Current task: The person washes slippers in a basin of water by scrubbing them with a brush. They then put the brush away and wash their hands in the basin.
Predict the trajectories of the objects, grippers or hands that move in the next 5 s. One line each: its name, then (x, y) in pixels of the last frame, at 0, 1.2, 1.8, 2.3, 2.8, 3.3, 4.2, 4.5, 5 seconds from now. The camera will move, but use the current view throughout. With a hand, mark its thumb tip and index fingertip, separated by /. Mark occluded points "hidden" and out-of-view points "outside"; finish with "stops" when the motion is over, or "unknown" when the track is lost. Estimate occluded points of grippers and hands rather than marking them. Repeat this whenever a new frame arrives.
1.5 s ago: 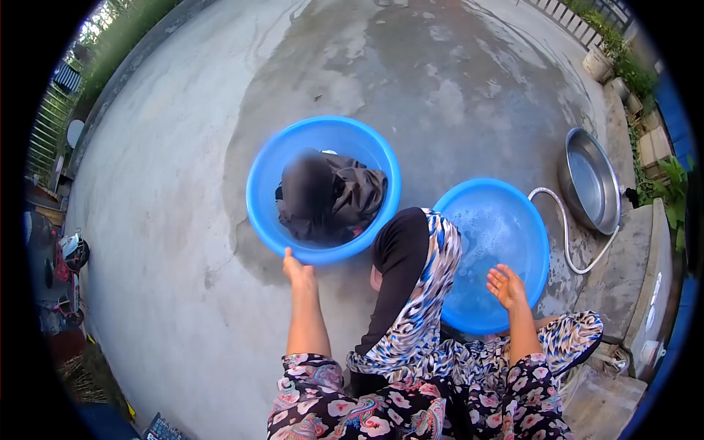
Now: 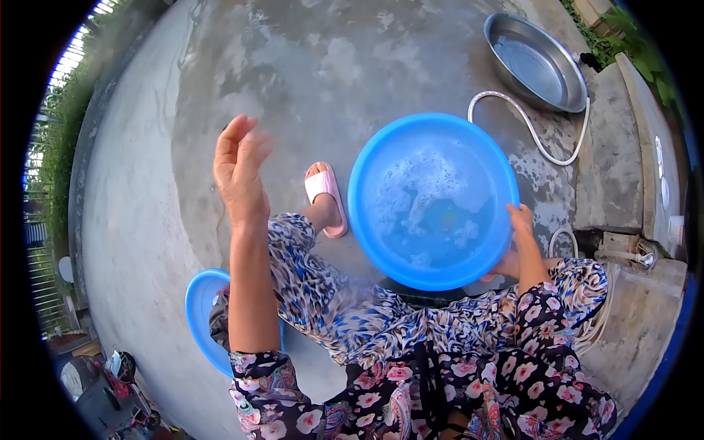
large blue wash basin: (433, 201) (430, 176) stops
left hand: (245, 134)/(239, 117) (377, 204)/(356, 175) (157, 76)/(159, 45) (277, 140)/(269, 120) (294, 147)/(292, 136) (298, 167)/(300, 158) (272, 212)/(273, 203) (281, 207)/(279, 196) (285, 212)/(285, 200)
right hand: (509, 205)/(510, 205) (493, 152)/(495, 133) (529, 152)/(530, 134) (527, 152)/(525, 137) (542, 170)/(542, 152) (601, 139)/(601, 121) (529, 131)/(521, 117) (474, 132)/(466, 117) (468, 144)/(461, 130)

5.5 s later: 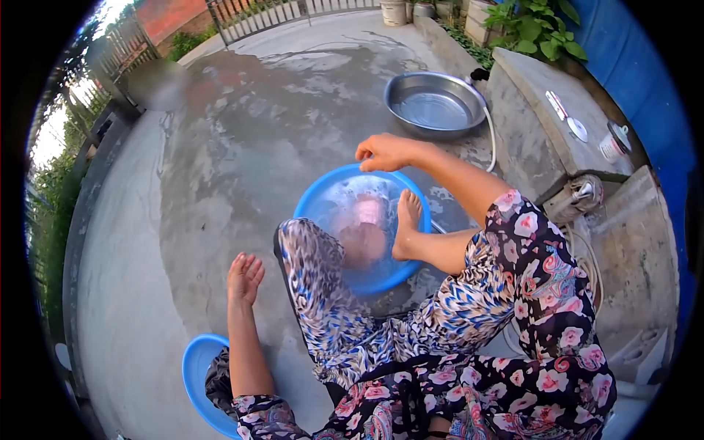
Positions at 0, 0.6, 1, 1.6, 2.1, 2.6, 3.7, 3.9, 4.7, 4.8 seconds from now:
red scrub brush: hidden hidden hidden hidden hidden hidden hidden hidden (584, 235) (588, 184)
left hand: (241, 257)/(244, 253) (206, 240)/(211, 235) (201, 194)/(208, 196) (400, 112)/(395, 103) (541, 159)/(556, 145) (572, 165)/(586, 159) (572, 165)/(585, 156) (576, 163)/(586, 154) (434, 141)/(430, 134) (383, 174)/(378, 170)
right hand: (363, 170)/(361, 160) (403, 179)/(400, 171) (481, 152)/(479, 155) (531, 238)/(529, 239) (557, 243)/(555, 245) (580, 221)/(579, 222) (569, 206)/(573, 206) (576, 208)/(578, 210) (577, 229)/(584, 223) (575, 180)/(581, 167)

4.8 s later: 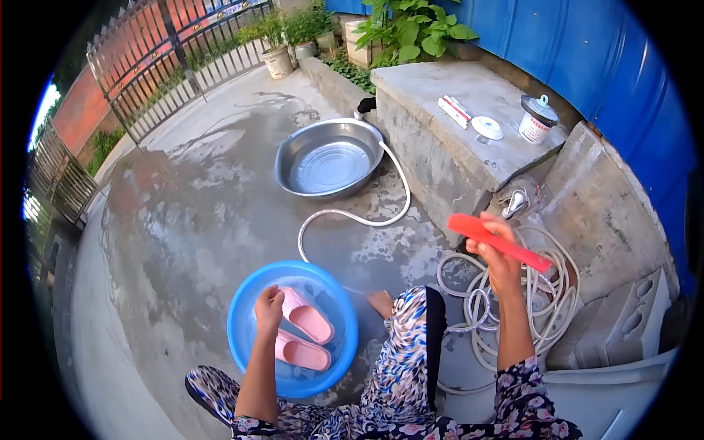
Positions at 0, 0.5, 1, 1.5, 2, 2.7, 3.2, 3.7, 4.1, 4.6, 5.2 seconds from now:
pink slipper: (299, 351) (290, 348) (292, 355) (295, 352) (299, 350) (284, 346) (284, 340) (294, 342) (281, 342) (281, 342) (288, 339)
red scrub brush: (499, 243) (292, 325) (293, 332) (327, 350) (299, 326) (293, 327) (274, 323) (270, 345) (275, 344) (277, 345) (272, 338)
left hand: (281, 293)/(276, 286) (294, 359)/(297, 359) (305, 361)/(297, 360) (291, 360)/(281, 356) (288, 359)/(283, 350) (271, 340)/(286, 336) (267, 341)/(275, 326) (271, 353)/(281, 335) (257, 355)/(271, 331) (257, 354)/(271, 329) (260, 355)/(278, 330)
right hand: (481, 245)/(486, 224) (289, 323)/(289, 323) (294, 342)/(296, 340) (312, 347)/(316, 344) (294, 329)/(296, 324) (286, 335)/(290, 331) (280, 332)/(274, 313) (274, 349)/(269, 337) (280, 351)/(272, 338) (283, 351)/(275, 338) (277, 343)/(270, 331)

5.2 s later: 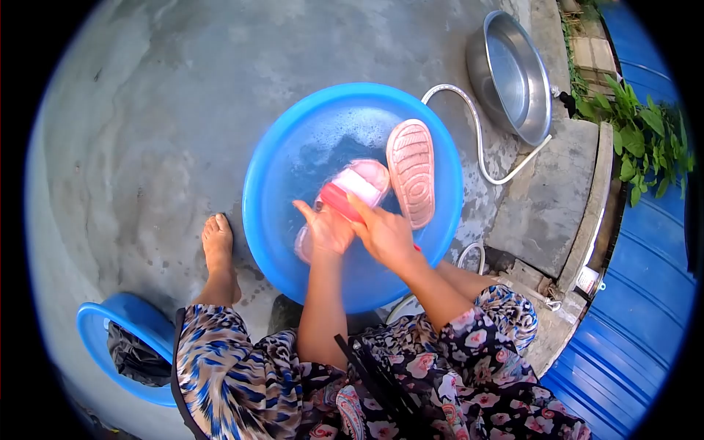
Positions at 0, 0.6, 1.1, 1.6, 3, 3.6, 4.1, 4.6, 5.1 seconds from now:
pink slipper: (343, 206) (332, 209) (326, 203) (333, 206) (329, 210) (337, 229) (342, 226) (339, 215) (343, 229)
red scrub brush: (351, 209) (352, 196) (342, 180) (356, 184) (369, 206) (372, 190) (355, 202) (344, 218) (373, 194)
left hand: (290, 203)/(339, 180) (327, 182)/(341, 177) (300, 183)/(331, 167) (312, 180)/(344, 169) (306, 183)/(329, 178) (327, 198)/(346, 190) (314, 193)/(345, 189) (291, 197)/(331, 188) (320, 198)/(353, 193)
right hand: (355, 226)/(355, 197) (356, 213)/(360, 188) (341, 192)/(347, 172) (359, 196)/(367, 173) (368, 217)/(380, 195) (368, 205)/(380, 181) (354, 217)/(361, 193) (346, 232)/(354, 205) (371, 207)/(381, 183)

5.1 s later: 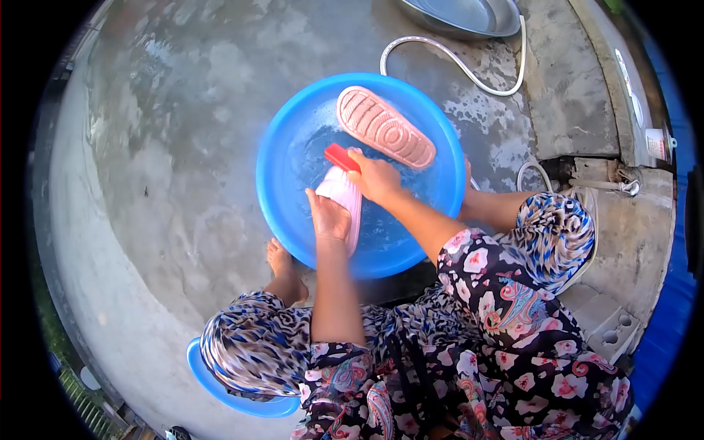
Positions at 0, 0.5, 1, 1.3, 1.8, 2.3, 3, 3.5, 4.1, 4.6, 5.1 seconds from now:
pink slipper: (341, 202) (339, 207) (344, 203) (343, 197) (335, 199) (339, 206) (338, 203) (328, 195) (337, 198) (358, 193) (341, 199)
red scrub brush: (349, 163) (349, 162) (352, 155) (378, 186) (347, 153) (329, 175) (389, 184) (340, 154) (363, 156) (382, 161) (388, 192)
left hand: (305, 187)/(337, 171) (330, 190)/(331, 181) (340, 199)/(337, 188) (345, 193)/(340, 184) (344, 189)/(339, 184) (359, 194)/(349, 183) (351, 200)/(341, 191) (338, 195)/(331, 185) (338, 193)/(331, 182) (352, 194)/(355, 181) (345, 200)/(363, 188)
right hand: (353, 174)/(352, 151) (349, 174)/(356, 153) (355, 164)/(360, 148) (375, 199)/(385, 178) (348, 162)/(352, 147) (333, 180)/(329, 169) (380, 175)/(378, 181) (345, 157)/(343, 145) (364, 164)/(363, 148) (374, 164)/(381, 160) (373, 190)/(382, 171)

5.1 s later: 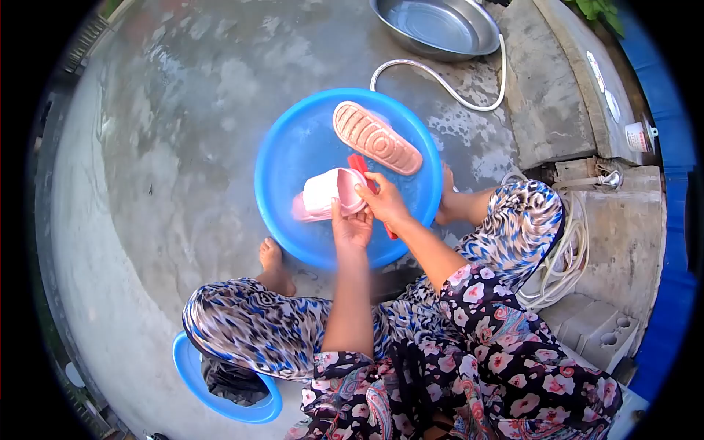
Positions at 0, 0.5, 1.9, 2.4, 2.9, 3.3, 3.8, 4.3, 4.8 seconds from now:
pink slipper: (329, 197) (326, 193) (336, 211) (350, 199) (342, 205) (333, 199) (340, 201) (332, 198) (332, 192)
red scrub brush: (370, 189) (363, 199) (340, 163) (338, 164) (335, 177) (320, 172) (323, 163) (337, 161) (323, 168)
left hand: (331, 196)/(349, 189) (348, 192)/(350, 186) (339, 224)/(341, 222) (332, 192)/(322, 188) (323, 190)/(319, 189) (311, 186)/(306, 184) (321, 187)/(317, 180) (316, 189)/(312, 183) (292, 188)/(318, 174)
right hand: (356, 186)/(365, 172) (370, 221)/(371, 202) (340, 170)/(341, 165) (343, 183)/(335, 159) (340, 181)/(337, 174) (329, 177)/(323, 166) (329, 164)/(322, 156) (343, 166)/(337, 157) (312, 171)/(318, 167)

